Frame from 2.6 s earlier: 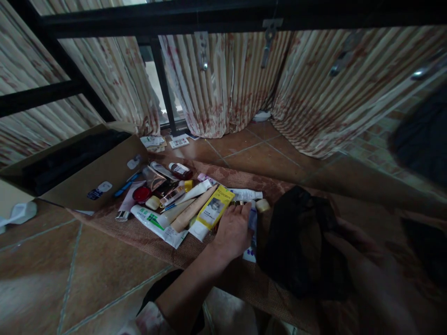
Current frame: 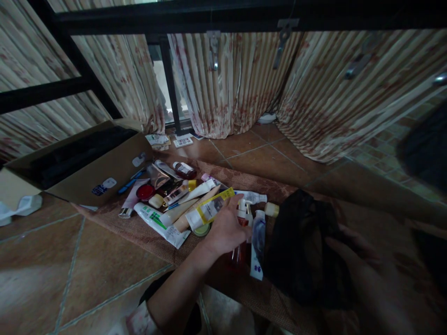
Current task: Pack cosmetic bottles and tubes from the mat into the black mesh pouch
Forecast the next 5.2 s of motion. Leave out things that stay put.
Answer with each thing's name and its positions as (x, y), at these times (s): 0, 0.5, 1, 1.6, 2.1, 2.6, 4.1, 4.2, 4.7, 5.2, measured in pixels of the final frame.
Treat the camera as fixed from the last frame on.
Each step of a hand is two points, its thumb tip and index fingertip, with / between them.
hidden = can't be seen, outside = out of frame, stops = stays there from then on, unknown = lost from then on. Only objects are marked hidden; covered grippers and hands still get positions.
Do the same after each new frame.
red pump bottle: (240, 242) (250, 241) (236, 231) (237, 219) (241, 217) (251, 204) (237, 186) (236, 185) (239, 188) (243, 199)
black mesh pouch: (307, 249) (307, 250) (306, 250) (306, 251) (307, 251) (305, 250) (301, 243) stops
left hand: (248, 228)/(245, 197) (260, 219)/(261, 192) (229, 192)/(249, 196) (232, 196)/(241, 198) (237, 199)/(246, 197) (240, 194)/(241, 189) (226, 193)/(238, 179) (226, 192)/(239, 180) (228, 191)/(241, 181) (233, 191)/(241, 189)
right hand: (324, 233)/(329, 226) (323, 235)/(327, 225) (323, 235)/(326, 225) (323, 234)/(325, 225) (325, 235)/(326, 228) (323, 235)/(324, 227) (326, 236)/(321, 229) stops

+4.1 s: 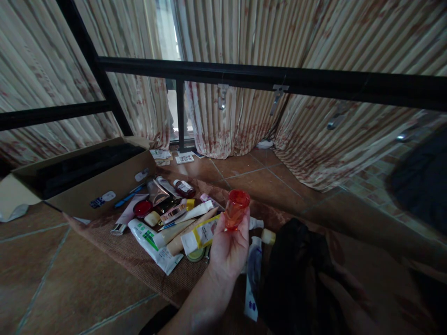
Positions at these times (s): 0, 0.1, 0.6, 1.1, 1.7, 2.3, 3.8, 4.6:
red pump bottle: (235, 210) (235, 210) (238, 212) (241, 224) (243, 234) (250, 245) (260, 250) (253, 232)
left hand: (224, 216)/(236, 203) (224, 215)/(238, 204) (226, 214)/(240, 205) (232, 215)/(239, 214) (230, 212)/(251, 218) (236, 212)/(266, 224) (268, 246)/(271, 238) (274, 248)/(264, 229)

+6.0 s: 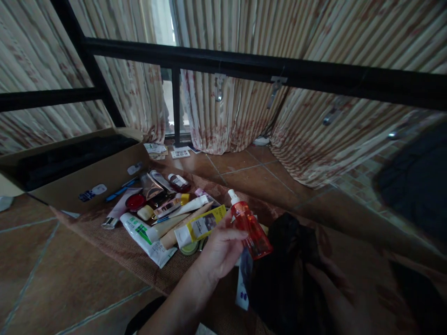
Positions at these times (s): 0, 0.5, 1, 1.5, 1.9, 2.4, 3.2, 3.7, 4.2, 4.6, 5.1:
left hand: (251, 236)/(248, 210) (241, 214)/(258, 220) (240, 215)/(259, 229) (253, 232)/(254, 223) (258, 238)/(255, 228) (264, 247)/(259, 226) (246, 224)/(253, 222) (246, 226)/(249, 213) stops

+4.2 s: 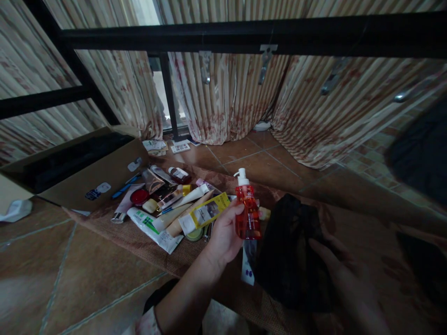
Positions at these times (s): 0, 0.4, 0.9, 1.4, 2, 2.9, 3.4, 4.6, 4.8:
red pump bottle: (247, 209) (248, 210) (247, 210) (247, 210) (247, 211) (248, 212) (248, 212) (249, 220) (250, 220)
left hand: (246, 207)/(250, 198) (246, 208)/(251, 198) (246, 208)/(251, 196) (245, 207)/(251, 198) (246, 209)/(251, 197) (246, 210)/(251, 196) (246, 212)/(250, 196) (235, 195)/(260, 210) (234, 196)/(261, 211)

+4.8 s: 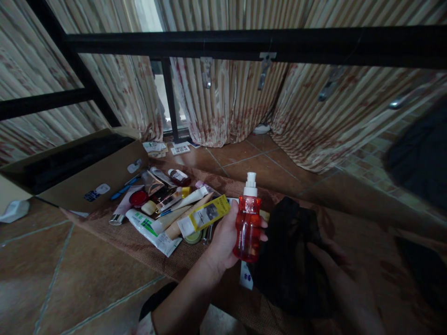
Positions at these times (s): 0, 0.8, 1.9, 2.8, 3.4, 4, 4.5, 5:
red pump bottle: (249, 223) (251, 226) (247, 231) (250, 232) (259, 217) (278, 232) (294, 244) hidden
black mesh pouch: (291, 255) (291, 255) (291, 255) (291, 256) (290, 255) (302, 258) (293, 254) (296, 259)
left hand: (234, 199)/(260, 214) (242, 201)/(261, 216) (259, 217)/(261, 221) (240, 200)/(263, 221) (259, 204)/(260, 196) (300, 242)/(283, 211) (269, 219)/(268, 209) (253, 242)/(249, 226)
right hand: (307, 241)/(307, 234) (306, 240)/(307, 233) (307, 242)/(308, 233) (307, 241)/(308, 234) (305, 239)/(302, 233) (315, 241)/(311, 238) (313, 241)/(311, 236) (321, 243)/(322, 238)

